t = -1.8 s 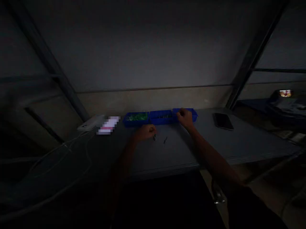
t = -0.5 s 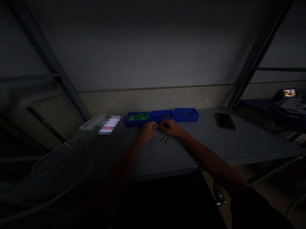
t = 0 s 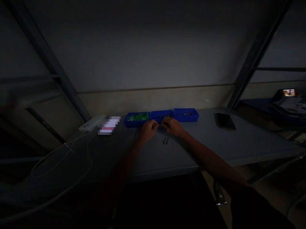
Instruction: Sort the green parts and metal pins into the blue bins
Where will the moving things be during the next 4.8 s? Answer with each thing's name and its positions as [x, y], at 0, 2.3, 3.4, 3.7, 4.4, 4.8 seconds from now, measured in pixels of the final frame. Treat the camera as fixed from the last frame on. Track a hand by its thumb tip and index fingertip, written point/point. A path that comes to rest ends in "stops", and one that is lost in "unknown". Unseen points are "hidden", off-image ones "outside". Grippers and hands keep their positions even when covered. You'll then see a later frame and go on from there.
small metal pin: [164, 141] [159, 132] [159, 124] stops
left hand: [158, 125]/[159, 126] [158, 133]/[159, 134] [156, 125]/[157, 126] [155, 125]/[156, 125] [156, 122]/[156, 126] [157, 123]/[157, 123]
right hand: [162, 126]/[161, 126] [160, 128]/[160, 127] [168, 121]/[167, 117] [166, 123]/[164, 119] [162, 125]/[161, 125] [162, 124]/[161, 125]

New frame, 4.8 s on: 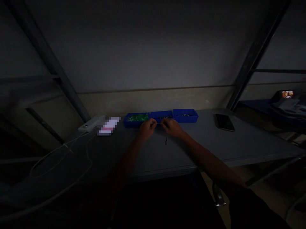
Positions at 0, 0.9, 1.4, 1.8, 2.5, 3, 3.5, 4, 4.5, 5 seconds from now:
small metal pin: [166, 141] [166, 141] [166, 141] [166, 141] [163, 135] [160, 127] [159, 126] [160, 125] [161, 125] [158, 125]
left hand: [156, 123]/[157, 124] [155, 123]/[156, 125] [155, 123]/[156, 129] [160, 125]/[157, 134] [161, 135]/[162, 137] [159, 128]/[159, 128] [158, 127]/[158, 128] [159, 125]/[159, 127] [160, 126]/[159, 129] [157, 122]/[156, 130]
right hand: [162, 124]/[161, 125] [163, 125]/[160, 128] [161, 127]/[159, 126] [163, 122]/[164, 124] [171, 116]/[172, 117] [160, 127]/[161, 127] [160, 126]/[161, 127] [162, 124]/[162, 128] [162, 124]/[164, 127] [160, 125]/[163, 130]

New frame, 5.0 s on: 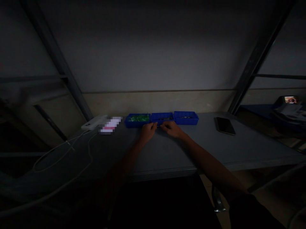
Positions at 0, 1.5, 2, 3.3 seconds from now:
blue plastic bin: [163, 118] [166, 124] stops
pile of thick metal pins: [164, 119] [168, 125] stops
left hand: [157, 123]/[156, 131] [164, 124]/[163, 124] [163, 123]/[162, 119] [171, 131]/[168, 124]
right hand: [161, 126]/[163, 131] [197, 118]/[196, 116] [195, 118]/[192, 113] [198, 116]/[195, 111]

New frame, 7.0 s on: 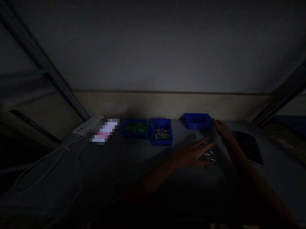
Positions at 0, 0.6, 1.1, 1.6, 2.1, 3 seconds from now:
pile of thin metal pins: [208, 155] [206, 152] [203, 150] [199, 148] [197, 146] [204, 143]
left hand: [213, 165]/[215, 144] [207, 165]/[202, 136] [208, 145]/[204, 133] [200, 144]/[202, 139] [163, 151]/[164, 144] [158, 144]/[158, 142]

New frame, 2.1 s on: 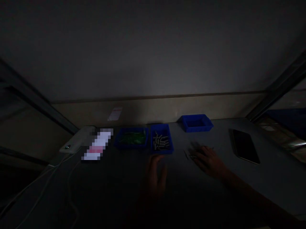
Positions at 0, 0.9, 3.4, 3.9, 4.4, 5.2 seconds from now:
blue plastic bin: [162, 139] [162, 139] [165, 134] [166, 135] [169, 136] [186, 127]
pile of thick metal pins: [162, 142] [162, 142] hidden hidden hidden [170, 152]
pile of thin metal pins: [199, 155] [209, 156] [201, 158] stops
left hand: [165, 165]/[165, 156] [159, 155]/[158, 152] [165, 138]/[168, 134] unknown
right hand: [196, 160]/[191, 154] [186, 146]/[187, 143] [157, 146]/[167, 134] [160, 146]/[168, 134] [169, 148]/[175, 131] [192, 133]/[201, 120]

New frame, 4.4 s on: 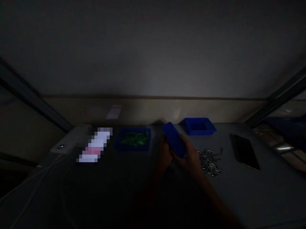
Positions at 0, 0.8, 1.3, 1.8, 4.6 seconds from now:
blue plastic bin: [133, 139] [133, 139] [133, 139] [133, 139] [144, 141]
blue plastic bin: [174, 139] [192, 131] [174, 128] [168, 128] [171, 128]
pile of green parts: [134, 139] [134, 139] [134, 139] [134, 139] [156, 146]
pile of thick metal pins: hidden [173, 156] [176, 166] [176, 172] [181, 165]
left hand: [173, 144]/[174, 137] [177, 144]/[175, 134] [181, 155]/[182, 149] [175, 162]/[177, 152] [144, 150]/[142, 138]
right hand: [174, 152]/[181, 135] [199, 138]/[208, 125] [184, 119]/[181, 119] [182, 117]/[184, 116] [163, 140]/[148, 141]

